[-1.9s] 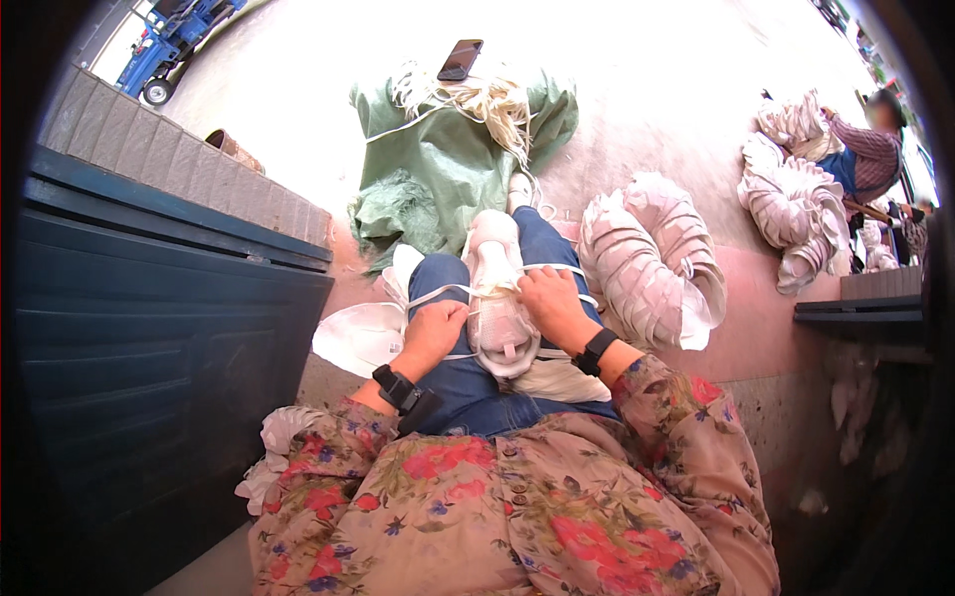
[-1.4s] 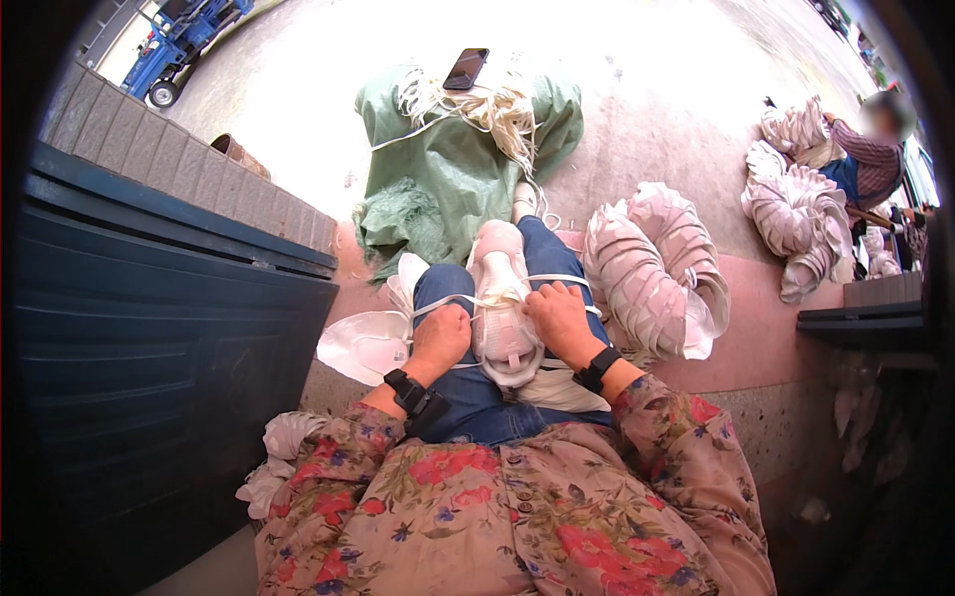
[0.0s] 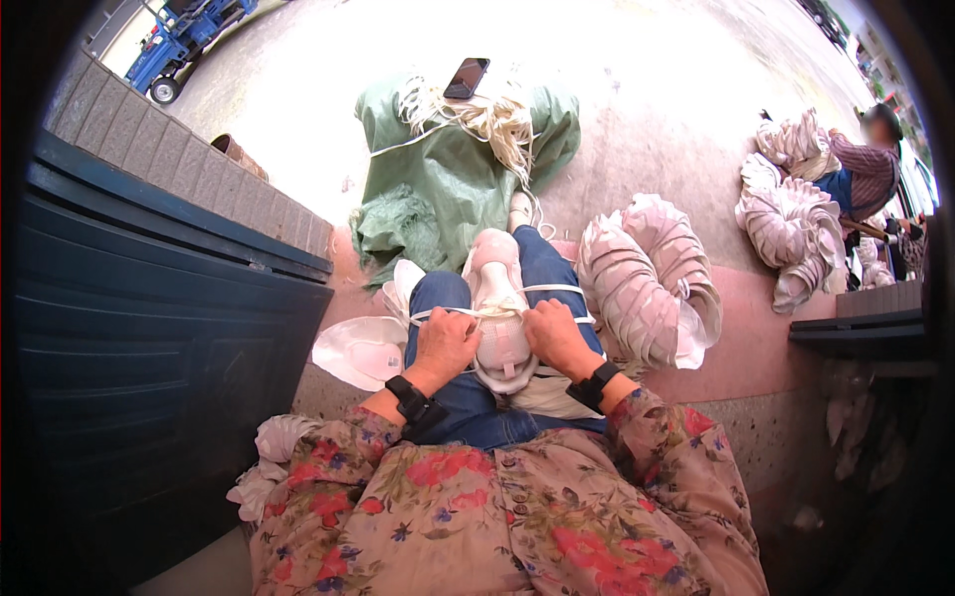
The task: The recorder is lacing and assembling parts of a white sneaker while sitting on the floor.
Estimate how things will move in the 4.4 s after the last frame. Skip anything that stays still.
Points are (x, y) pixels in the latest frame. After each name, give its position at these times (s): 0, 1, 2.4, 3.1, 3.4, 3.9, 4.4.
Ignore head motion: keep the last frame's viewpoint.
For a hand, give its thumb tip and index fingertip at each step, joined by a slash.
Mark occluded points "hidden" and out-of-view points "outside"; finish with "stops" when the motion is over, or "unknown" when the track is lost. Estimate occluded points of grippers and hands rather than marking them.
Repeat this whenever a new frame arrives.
white shoelace: (495, 311) (542, 288) (535, 305) (532, 326) (499, 321) stops
left hand: (475, 330)/(471, 327) (509, 306)/(503, 304) (450, 309)/(458, 302) (483, 332)/(482, 332) (287, 207)/(292, 234) (456, 305)/(460, 301) (479, 331)/(478, 330)
right hand: (529, 327)/(531, 326) (618, 253)/(612, 250) (658, 281)/(661, 287) (807, 284)/(796, 278) (581, 303)/(580, 291) (533, 352)/(542, 353) (541, 337)/(544, 334)

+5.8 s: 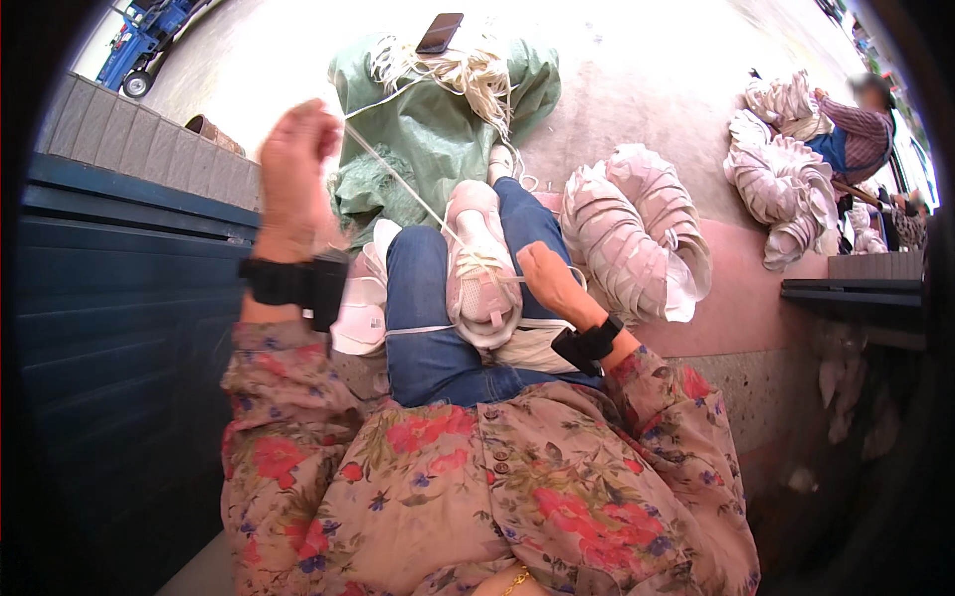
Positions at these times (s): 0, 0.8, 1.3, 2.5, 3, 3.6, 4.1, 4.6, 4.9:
left hand: (335, 112)/(347, 116) (262, 155)/(271, 153) (459, 299)/(461, 289) (238, 328)/(234, 330) (419, 292)/(421, 279) (366, 246)/(371, 243) (414, 285)/(413, 268) (441, 300)/(442, 293) (440, 293)/(440, 291)
right hand: (520, 255)/(523, 256) (502, 279)/(499, 277) (487, 271)/(482, 266) (560, 206)/(560, 219) (619, 232)/(624, 211) (584, 207)/(572, 194) (574, 282)/(570, 255) (576, 258)/(568, 259) (575, 264)/(574, 272)

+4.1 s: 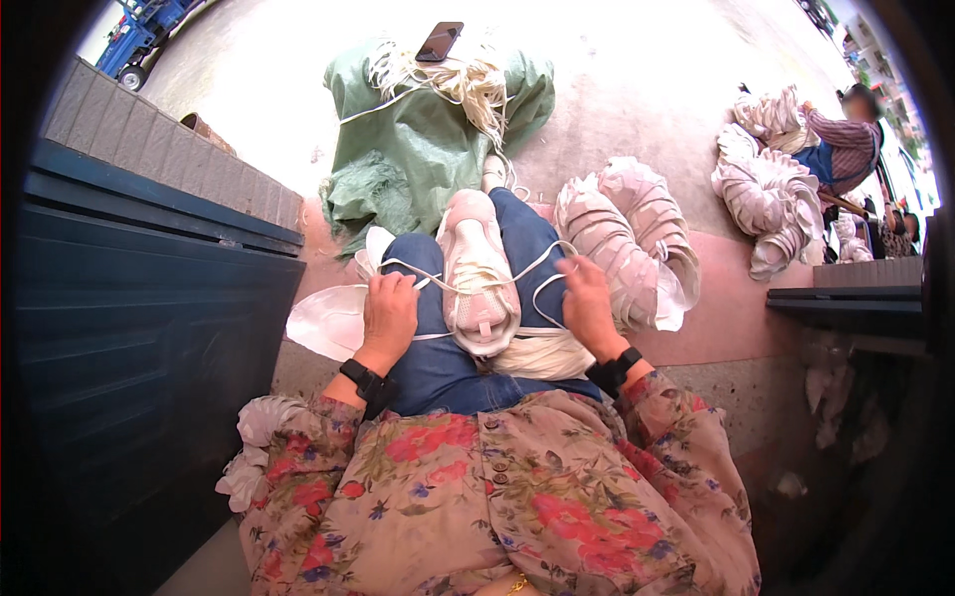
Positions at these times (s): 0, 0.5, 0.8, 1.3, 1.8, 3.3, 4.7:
white shoelace: (477, 279) (478, 279) (478, 280) (478, 279) (481, 279) (479, 275) (458, 287)
left hand: (413, 293)/(412, 276) (439, 308)/(440, 301) (439, 301)/(438, 299) (438, 298)/(433, 301) (447, 297)/(440, 297) (448, 282)/(453, 271) (422, 289)/(421, 284)
right hand: (571, 292)/(568, 265) (574, 268)/(566, 270) (573, 275)/(571, 282) (558, 294)/(553, 287) (522, 290)/(524, 295) (514, 291)/(507, 279) (481, 308)/(487, 312)

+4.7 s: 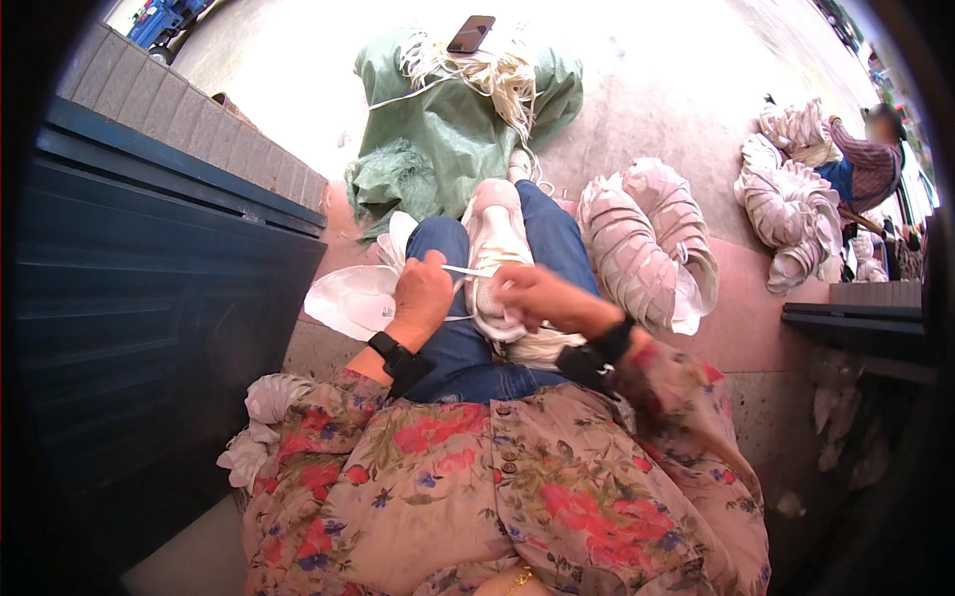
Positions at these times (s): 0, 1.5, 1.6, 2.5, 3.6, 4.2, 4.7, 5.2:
white shoelace: (480, 270) (503, 271) (503, 271) (504, 263) stops
white and pink sneaker upper: (352, 301) (352, 301) (352, 301) (352, 301) (352, 301) (352, 301) (330, 275) (452, 194)
stack of white sneaker uppers: (352, 305) (352, 305) (352, 305) (352, 305) (352, 305) (352, 305) (335, 286) (336, 182)
white shoelace: hidden hidden hidden hidden hidden (556, 313) (690, 279) (641, 285)
left hand: (444, 270)/(443, 265) (449, 295)/(451, 295) (450, 296)/(451, 297) (475, 298)/(475, 292) (487, 288)/(487, 282) (334, 284)/(310, 262) (294, 266)/(292, 246) (414, 201)/(411, 163)
right hand: (502, 291)/(508, 296) (542, 292)/(545, 292) (540, 294)/(543, 293) (541, 290)/(541, 284) (527, 287)/(527, 281) (554, 314)/(566, 303) (789, 205)/(784, 192) (414, 245)/(420, 234)

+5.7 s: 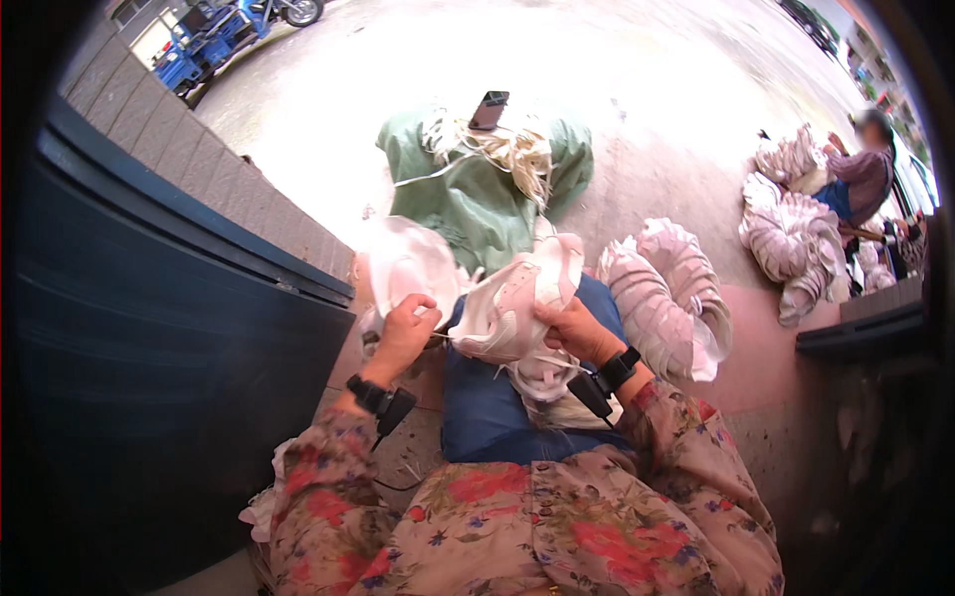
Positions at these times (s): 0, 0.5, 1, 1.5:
white and pink sneaker upper: (516, 302) (541, 316) (545, 340) (528, 324)
stack of white sneaker uppers: (407, 271) (381, 353) stops
white shoelace: (621, 349) (587, 356) (640, 384) (598, 342)
left hand: (439, 318)/(434, 309) (521, 373)/(521, 350) (544, 413)/(553, 401) (523, 384)/(520, 365)
right hand: (539, 302)/(529, 303) (613, 294)/(604, 308) (592, 377)/(590, 371) (562, 349)/(564, 342)

